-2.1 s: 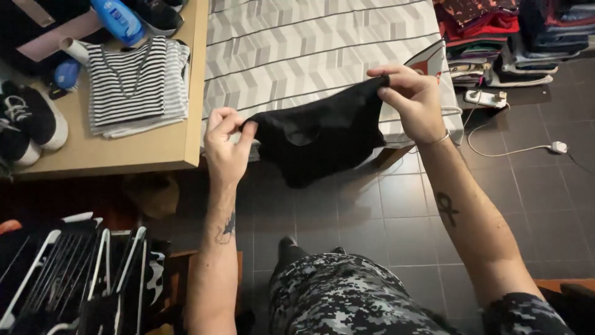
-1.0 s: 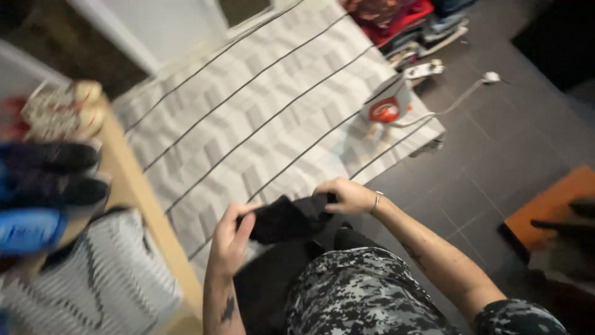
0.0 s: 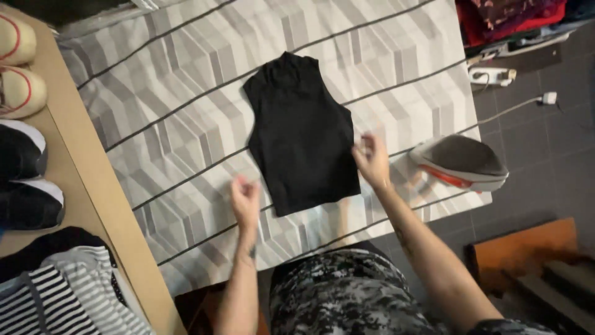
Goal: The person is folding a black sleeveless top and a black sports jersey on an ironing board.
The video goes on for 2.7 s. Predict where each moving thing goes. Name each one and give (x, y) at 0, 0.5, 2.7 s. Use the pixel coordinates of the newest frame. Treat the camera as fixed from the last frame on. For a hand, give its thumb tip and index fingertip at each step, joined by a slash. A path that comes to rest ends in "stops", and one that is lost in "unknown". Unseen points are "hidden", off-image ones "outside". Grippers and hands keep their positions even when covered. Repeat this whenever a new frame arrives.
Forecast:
black sleeveless top: (302, 138) (304, 133) (284, 49)
left hand: (257, 184)/(244, 179) (286, 208)/(284, 199) (159, 68)/(168, 62)
right hand: (352, 148)/(362, 136) (359, 185)/(358, 176) outside

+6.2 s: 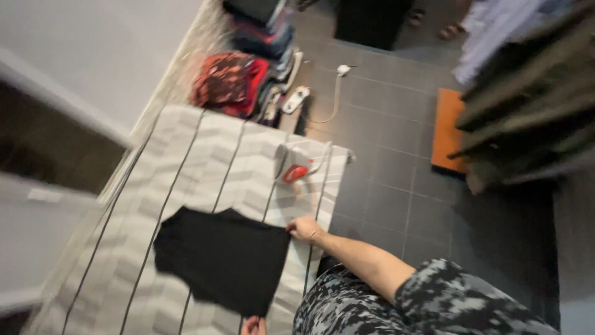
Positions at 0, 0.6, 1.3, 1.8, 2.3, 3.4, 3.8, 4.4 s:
black sleeveless top: (225, 259) (226, 245) (222, 245) (222, 242) (210, 244) (201, 242) (179, 244) (206, 238)
right hand: (291, 230)/(287, 229) (302, 233)/(293, 224) (209, 200)/(209, 193) (180, 206)/(175, 200) (172, 201)/(169, 201) (158, 206)/(158, 204) (171, 223)/(161, 217) (235, 200)/(236, 197)

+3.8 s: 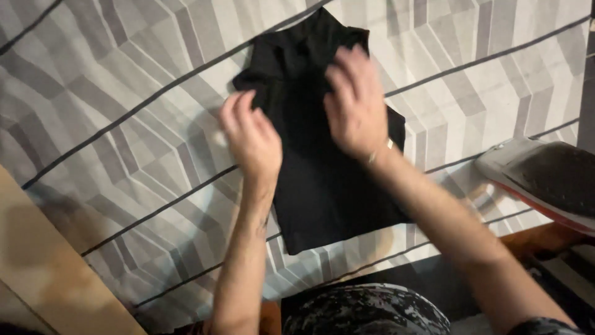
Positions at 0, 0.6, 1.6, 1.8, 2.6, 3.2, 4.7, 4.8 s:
black sleeveless top: (314, 144) (330, 145) (326, 146) stops
left hand: (252, 112)/(250, 99) (255, 174)/(250, 173) (290, 234)/(281, 234) (287, 244)/(282, 243) (302, 165)/(280, 139) (310, 116)/(291, 85) (260, 186)/(234, 181) (261, 180)/(236, 176)
right hand: (332, 94)/(333, 70) (404, 130)/(409, 128) (408, 214)/(417, 205) (417, 216)/(422, 211) (341, 156)/(358, 114) (312, 123)/(323, 78) (408, 139)/(418, 127) (405, 129)/(417, 116)

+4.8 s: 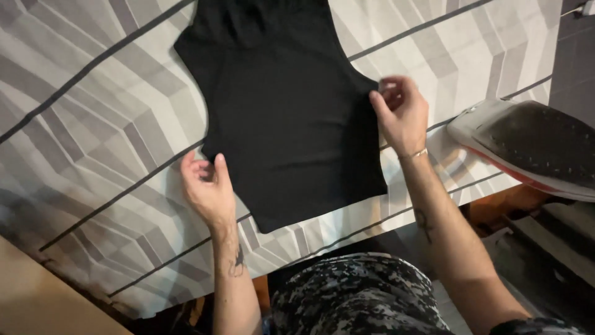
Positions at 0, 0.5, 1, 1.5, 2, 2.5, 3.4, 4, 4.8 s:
black sleeveless top: (290, 112) (290, 113) (281, 103) (276, 97) (282, 100) (278, 96) (279, 96) (281, 101) (283, 114)
left hand: (220, 157)/(191, 153) (203, 152)/(194, 150) (374, 95)/(375, 75) (375, 88)/(372, 81) (385, 81)/(380, 76) (383, 83)/(377, 78) (375, 96)/(377, 88) (377, 92)/(379, 87) (346, 129)/(349, 116)
right hand: (371, 95)/(384, 79) (379, 83)/(384, 73) (387, 199)/(390, 183) (389, 190)/(388, 185) (389, 194)/(391, 194) (381, 172)/(383, 163) (388, 148)/(391, 141) (380, 158)/(384, 164) (373, 159)/(391, 150)

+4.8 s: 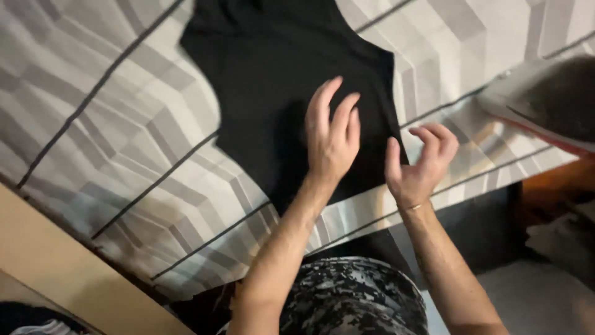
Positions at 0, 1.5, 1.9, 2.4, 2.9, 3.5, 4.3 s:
left hand: (354, 107)/(357, 93) (268, 74)/(229, 46) (258, 59)/(206, 26) (289, 128)/(267, 99) (294, 177)/(281, 153) (309, 219)/(294, 198) (286, 104)/(253, 71)
right hand: (388, 138)/(408, 127) (273, 72)/(285, 21) (267, 63)/outside (295, 137)/(300, 94) (334, 182)/(336, 151) (292, 162)/(296, 121) (317, 129)/(337, 82)

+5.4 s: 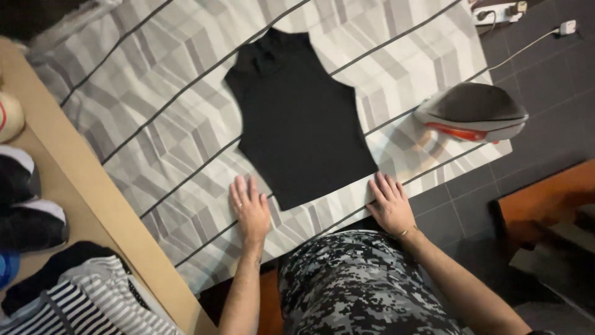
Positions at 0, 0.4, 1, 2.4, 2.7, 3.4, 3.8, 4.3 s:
black sleeveless top: (299, 123) (299, 123) (299, 123) (299, 123) (304, 132) (299, 122) (225, 3) (257, 85)
left hand: (264, 196)/(252, 177) (236, 154)/(219, 146) (310, 74)/(320, 59) (238, 86)/(222, 78) (239, 83)/(230, 80) (217, 91)/(216, 90) (97, 11)/(87, 6) (251, 171)/(249, 165)
right hand: (367, 206)/(368, 180) (380, 198)/(381, 187) (369, 168)/(378, 162) (330, 73)/(334, 51) (303, 50)/(306, 32) (321, 48)/(319, 43) outside (337, 119)/(331, 112)

